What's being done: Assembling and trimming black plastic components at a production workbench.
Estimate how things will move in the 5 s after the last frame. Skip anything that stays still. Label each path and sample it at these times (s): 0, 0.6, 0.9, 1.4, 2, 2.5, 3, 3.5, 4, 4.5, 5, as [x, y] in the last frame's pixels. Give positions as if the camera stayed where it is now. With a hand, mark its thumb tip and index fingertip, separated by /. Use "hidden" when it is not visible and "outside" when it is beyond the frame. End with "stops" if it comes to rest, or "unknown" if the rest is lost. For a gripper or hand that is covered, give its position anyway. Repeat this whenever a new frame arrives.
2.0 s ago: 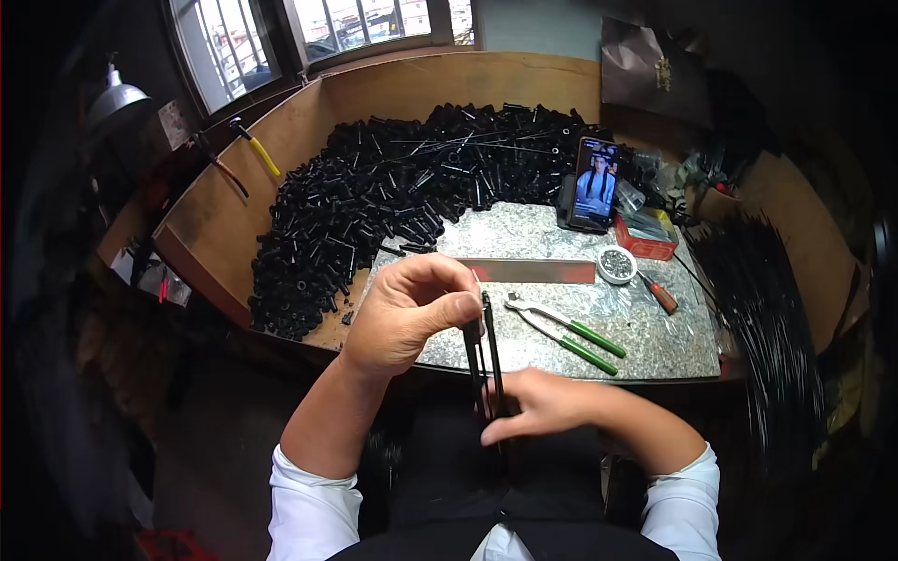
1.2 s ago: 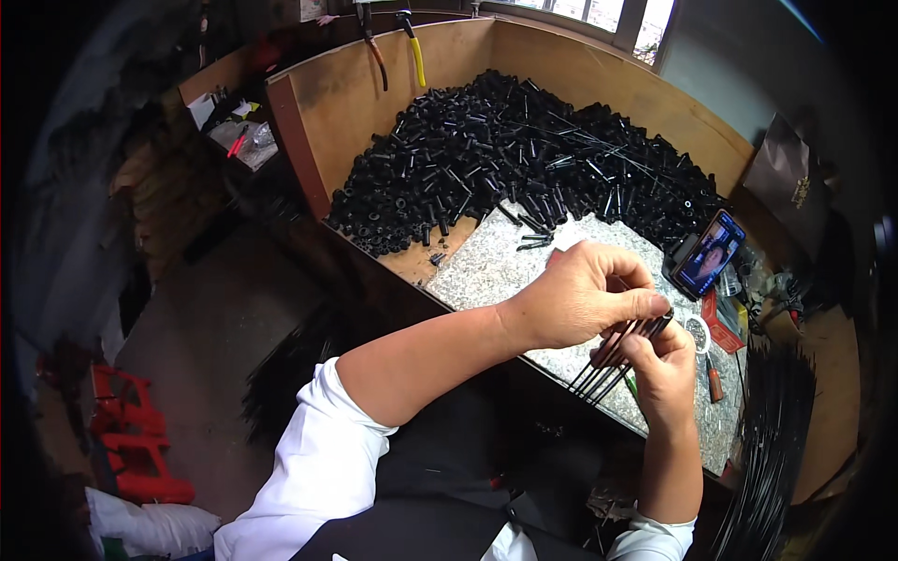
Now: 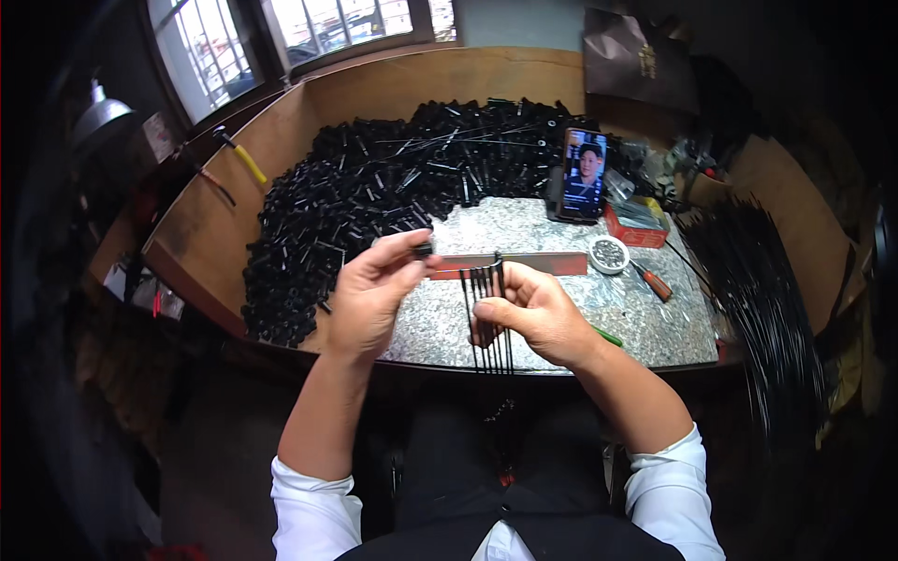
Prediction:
bundle of black umbrella ribs: [487, 317] [489, 321] [485, 319] [482, 322] [480, 324] [475, 334] [465, 348] [470, 339] [457, 357] stops
black plastic umbrella runner: [422, 248] [459, 263] [466, 264] [472, 265] [473, 272] [463, 290] [452, 312] [442, 277] [440, 309] [437, 323] [437, 335]
left hand: [422, 264]/[425, 234] [457, 283]/[462, 245] [456, 294]/[469, 245] [467, 291]/[473, 249] [463, 292]/[468, 256] [449, 306]/[455, 277] [429, 323]/[442, 284] [448, 296]/[431, 253] [444, 316]/[442, 292] [450, 330]/[444, 291] [467, 336]/[453, 326]
right hand: [480, 302]/[479, 298] [482, 307]/[478, 301] [477, 304]/[480, 301] [471, 312]/[477, 308] [472, 314]/[461, 309] [465, 334]/[455, 329] [451, 364]/[453, 361] [444, 325]/[454, 318] [445, 343]/[456, 345] [446, 352]/[472, 350] [453, 356]/[471, 353]

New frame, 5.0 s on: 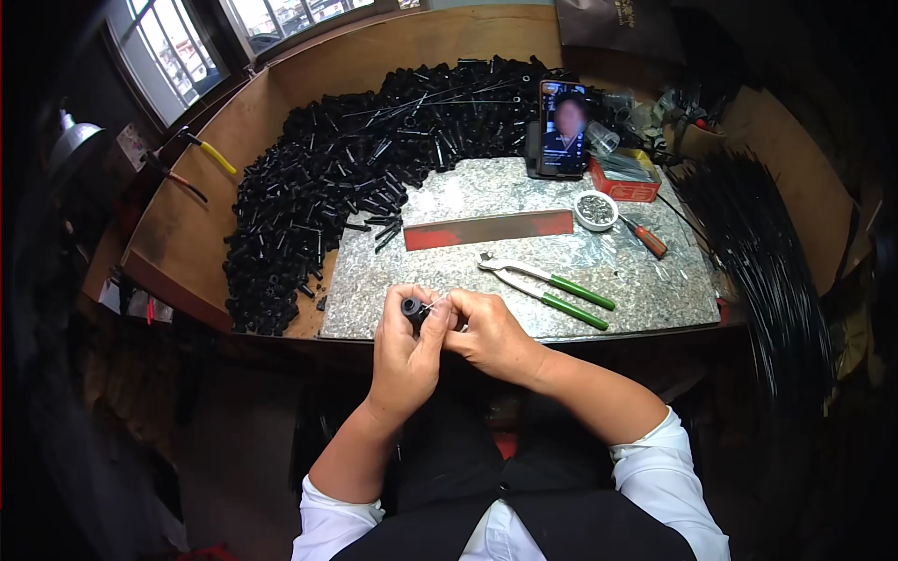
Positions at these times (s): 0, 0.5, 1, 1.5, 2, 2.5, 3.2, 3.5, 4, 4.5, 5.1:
black plastic umbrella runner: [413, 309] [420, 326] [428, 318] [442, 324] [454, 330] [451, 361] [470, 371] [476, 367] [465, 365] [459, 361] [465, 380]
green-handled pincers: [544, 288] [544, 288] [541, 273] [502, 306] [499, 317] [562, 388] [572, 408] [523, 374] [499, 379] [564, 298] [561, 195]
left hand: [444, 307]/[429, 298] [444, 315]/[436, 315] [450, 311]/[443, 311] [475, 317]/[454, 314] [504, 338]/[473, 312] [489, 384]/[470, 345] [505, 410]/[488, 369] [517, 417]/[502, 360] [509, 401]/[488, 352] [505, 384]/[478, 338] [515, 414]/[481, 345]
right hand: [433, 329]/[453, 324] [518, 328]/[539, 307] [554, 298]/[571, 290] [576, 307]/[592, 291] [585, 303]/[586, 292] [550, 430]/[549, 420] [558, 456]/[556, 450] [589, 396]/[567, 352] [556, 412]/[550, 394] [590, 327]/[596, 320] [600, 208]/[605, 204]

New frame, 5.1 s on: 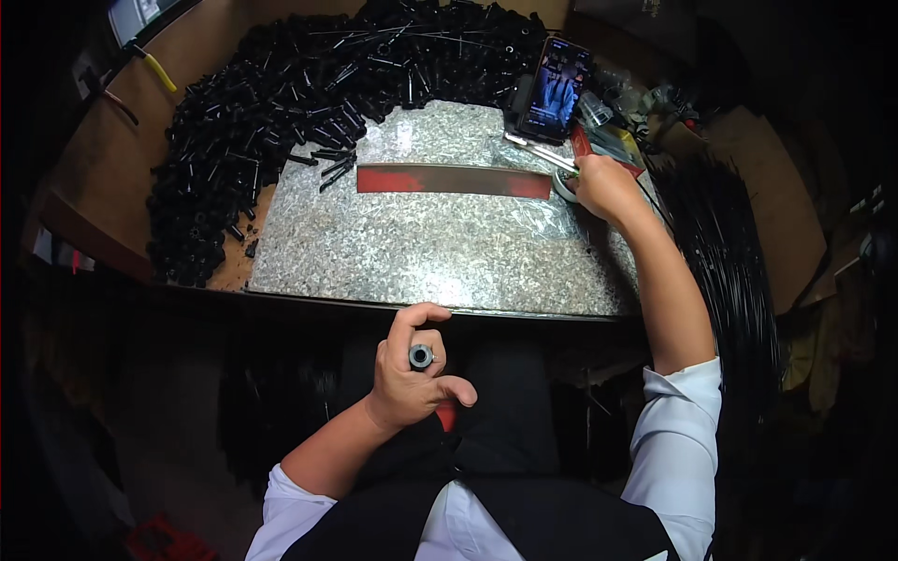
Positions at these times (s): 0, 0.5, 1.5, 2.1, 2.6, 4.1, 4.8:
black plastic umbrella runner: [421, 356] [422, 354] [441, 351] [433, 354] [422, 356] [392, 343] [374, 329]
green-handled pincers: [550, 157] [550, 152] [538, 340] [525, 344] [512, 382] [479, 346] [462, 347]
left hand: [479, 400]/[441, 315] [483, 393]/[442, 313] [506, 403]/[449, 298] [498, 393]/[444, 302] [488, 399]/[434, 301] [464, 365]/[408, 308] [420, 346]/[380, 283]
right hand: [579, 179]/[583, 176] [574, 179]/[579, 172] [462, 354]/[461, 349] [455, 359]/[457, 347] [436, 373]/[446, 352] [524, 348]/[486, 308] [500, 363]/[487, 315]

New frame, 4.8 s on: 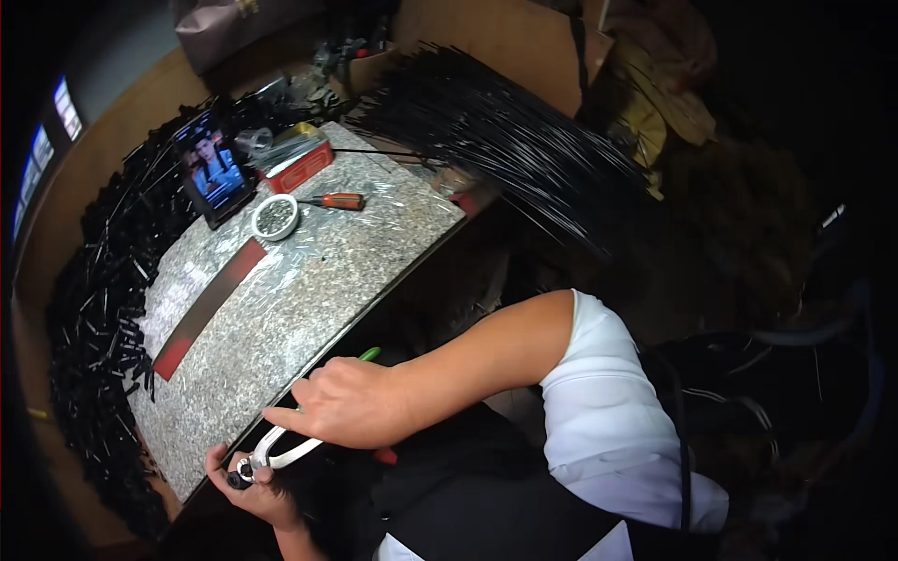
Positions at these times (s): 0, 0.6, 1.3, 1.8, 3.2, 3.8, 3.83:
black plastic umbrella runner: [239, 478] [262, 476] [219, 505] hidden hidden hidden hidden
green-handled pincers: [295, 436] [304, 452] [299, 438] [269, 317] [283, 313] stops
left hand: [262, 467]/[221, 441] [326, 474]/[246, 438] [252, 498]/[198, 460] unknown
right hand: [321, 425]/[279, 403] [358, 410]/[295, 418] [363, 416]/[290, 406] [306, 300]/[272, 273] [477, 156]/[485, 142] [484, 116]/[495, 111] [485, 112]/[496, 108]

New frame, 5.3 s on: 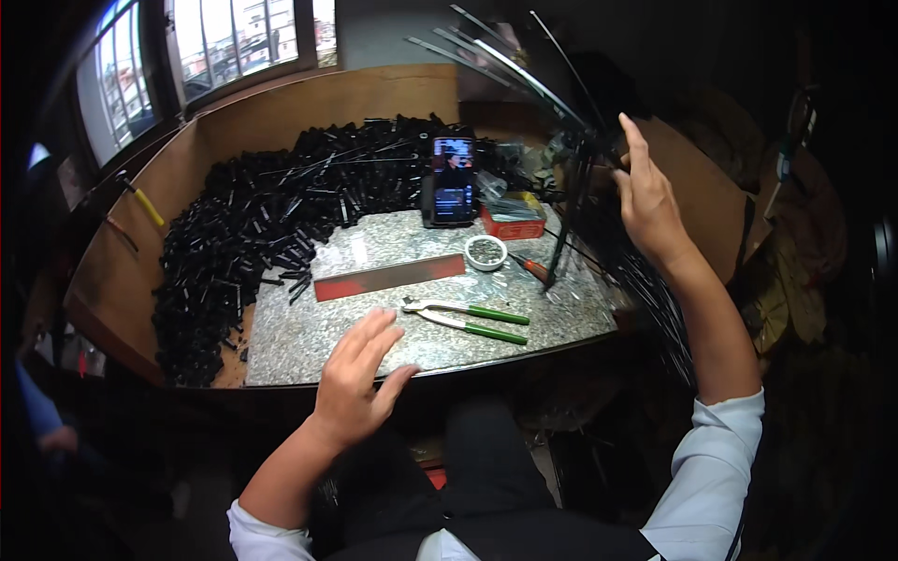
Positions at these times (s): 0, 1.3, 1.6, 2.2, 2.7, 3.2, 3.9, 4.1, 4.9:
bundle of black umbrella ribs: [564, 126] [343, 242] [333, 228] [330, 230] [284, 265] [273, 271] [282, 269] [277, 265] [264, 271]
left hand: [407, 366]/[398, 330] [171, 295]/[161, 297] [247, 326]/[203, 310] [390, 330]/[289, 278] [355, 273]/[328, 255] [321, 274]/[312, 263] [312, 260]/[315, 256] [316, 273]/[312, 260] [299, 278]/[300, 266]
right hand: [624, 173]/[628, 115] [416, 273]/[408, 185] [406, 257]/[404, 176] [393, 268]/[388, 207] [348, 290]/[341, 275] [462, 32]/[442, 67] [359, 211]/[359, 223] [317, 262]/[319, 265] [414, 69]/[411, 70]

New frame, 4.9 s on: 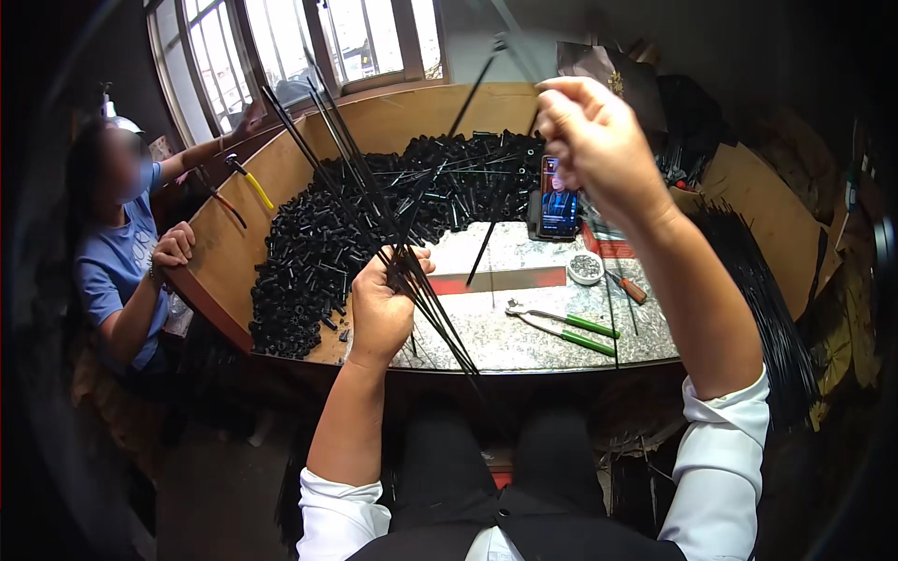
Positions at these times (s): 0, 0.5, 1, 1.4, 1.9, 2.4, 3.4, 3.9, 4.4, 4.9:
green-handled pincers: [561, 327] [545, 319] [532, 312] [601, 320] [609, 326] stops
bundle of black umbrella ribs: [396, 255] [410, 267] [393, 266] [440, 246] [472, 244] [477, 313] [503, 335] stops
left hand: [422, 267]/[424, 257] [442, 265]/[433, 221] [423, 267]/[424, 253] [471, 236]/[470, 229] [497, 242]/[502, 230] [475, 352]/[512, 313] [508, 389]/[518, 337] [516, 392]/[512, 334] [516, 395]/[514, 332] [493, 373]/[517, 332]
right hand: [539, 97]/[534, 97] [471, 247]/[461, 232] [523, 311]/[526, 300] [576, 320]/[578, 311] [491, 367]/[479, 378] [492, 411]/[485, 413] [523, 422]/[520, 403] [564, 374]/[552, 360] [619, 228]/[617, 225] [630, 231]/[626, 229]

